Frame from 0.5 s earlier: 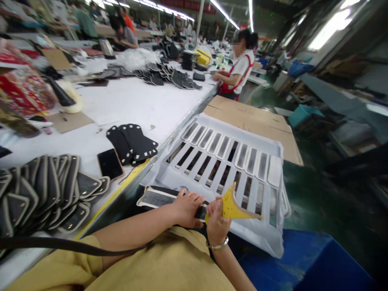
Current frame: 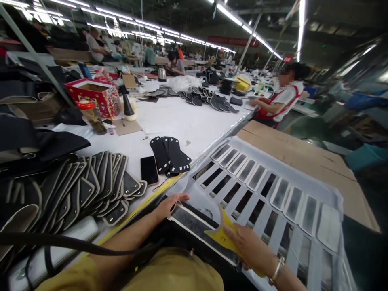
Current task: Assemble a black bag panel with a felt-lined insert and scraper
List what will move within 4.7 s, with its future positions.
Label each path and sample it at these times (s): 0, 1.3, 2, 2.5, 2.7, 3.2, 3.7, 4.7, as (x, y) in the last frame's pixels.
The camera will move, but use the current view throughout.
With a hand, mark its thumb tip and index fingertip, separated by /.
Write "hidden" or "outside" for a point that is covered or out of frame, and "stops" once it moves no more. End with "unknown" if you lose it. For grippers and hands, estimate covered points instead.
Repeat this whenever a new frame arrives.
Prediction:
yellow plastic scraper: (229, 238) (185, 199) (187, 201) (194, 212) (202, 215) (223, 260) (203, 273) (203, 271)
left hand: (177, 191)/(187, 194) (165, 193)/(179, 199) (170, 206)/(172, 206) (176, 200)/(183, 201) (176, 199)/(184, 202) (172, 205)/(180, 201) (179, 224)/(180, 205) (174, 231)/(177, 199)
right hand: (224, 226)/(229, 239) (173, 191)/(180, 196) (173, 195)/(179, 199) (184, 202)/(186, 206) (191, 200)/(199, 210) (217, 250)/(214, 245) (194, 257)/(196, 264) (198, 258)/(199, 269)

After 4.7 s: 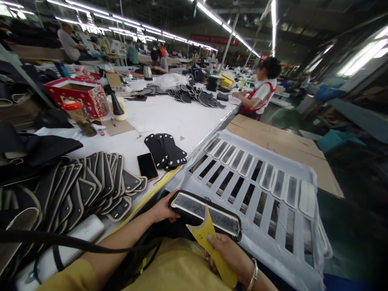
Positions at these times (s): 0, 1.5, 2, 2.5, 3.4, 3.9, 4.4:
yellow plastic scraper: (211, 244) (182, 227) (174, 221) (169, 219) (166, 213) stops
black bag with grey felt insert: (205, 215) (204, 213) (203, 212) (202, 212) (201, 207) hidden hidden
left hand: (180, 216)/(178, 190) (166, 188)/(182, 189) unknown
right hand: (206, 234)/(207, 244) (178, 215)/(173, 228) (169, 208)/(167, 221) (165, 206)/(164, 218) (166, 201)/(162, 213) (168, 200)/(161, 211) (166, 200)/(160, 211)

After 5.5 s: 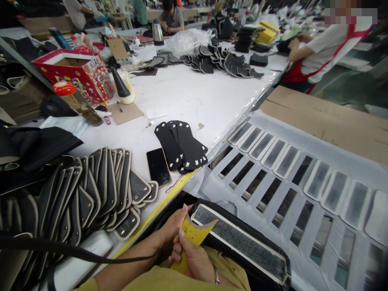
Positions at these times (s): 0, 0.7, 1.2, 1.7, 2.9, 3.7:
yellow plastic scraper: (189, 240) (192, 240) (192, 242) (191, 245) (221, 224) (212, 206)
black bag with grey felt insert: (239, 242) (240, 244) (240, 246) (242, 247) (236, 251) (232, 248)
left hand: (187, 203)/(201, 207) (189, 205)/(203, 210) (188, 206)/(202, 213) (192, 207)/(194, 228) (187, 219)/(191, 205) (187, 225)/(192, 206)
right hand: (183, 229)/(176, 240) (185, 231)/(178, 243) (187, 232)/(179, 244) (187, 233)/(178, 242) (210, 212)/(207, 221) (200, 197)/(192, 198)

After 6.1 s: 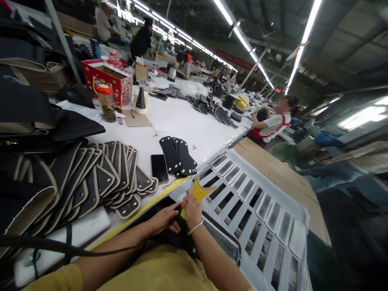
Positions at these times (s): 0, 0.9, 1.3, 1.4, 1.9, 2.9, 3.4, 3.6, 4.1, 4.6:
yellow plastic scraper: hidden (244, 210) (203, 187) (203, 185) (194, 186) (195, 190) (250, 245) (269, 264) (278, 269) (278, 269)
left hand: (180, 210)/(184, 204) (190, 214)/(191, 202) (188, 216)/(190, 201) (188, 222)/(189, 201) (187, 225)/(189, 203) (187, 228)/(189, 203) (190, 209)/(192, 204) (196, 222)/(199, 206) (214, 265)/(225, 230) (222, 264)/(228, 235)

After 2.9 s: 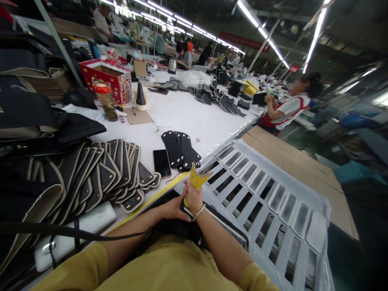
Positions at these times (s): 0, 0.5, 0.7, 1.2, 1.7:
yellow plastic scraper: (195, 182) (260, 238) (282, 257) (292, 263) (292, 263)
left hand: (191, 220)/(194, 196) (193, 202)/(196, 197) (201, 215)/(203, 198) (221, 257)/(232, 222) (229, 256)/(235, 227)

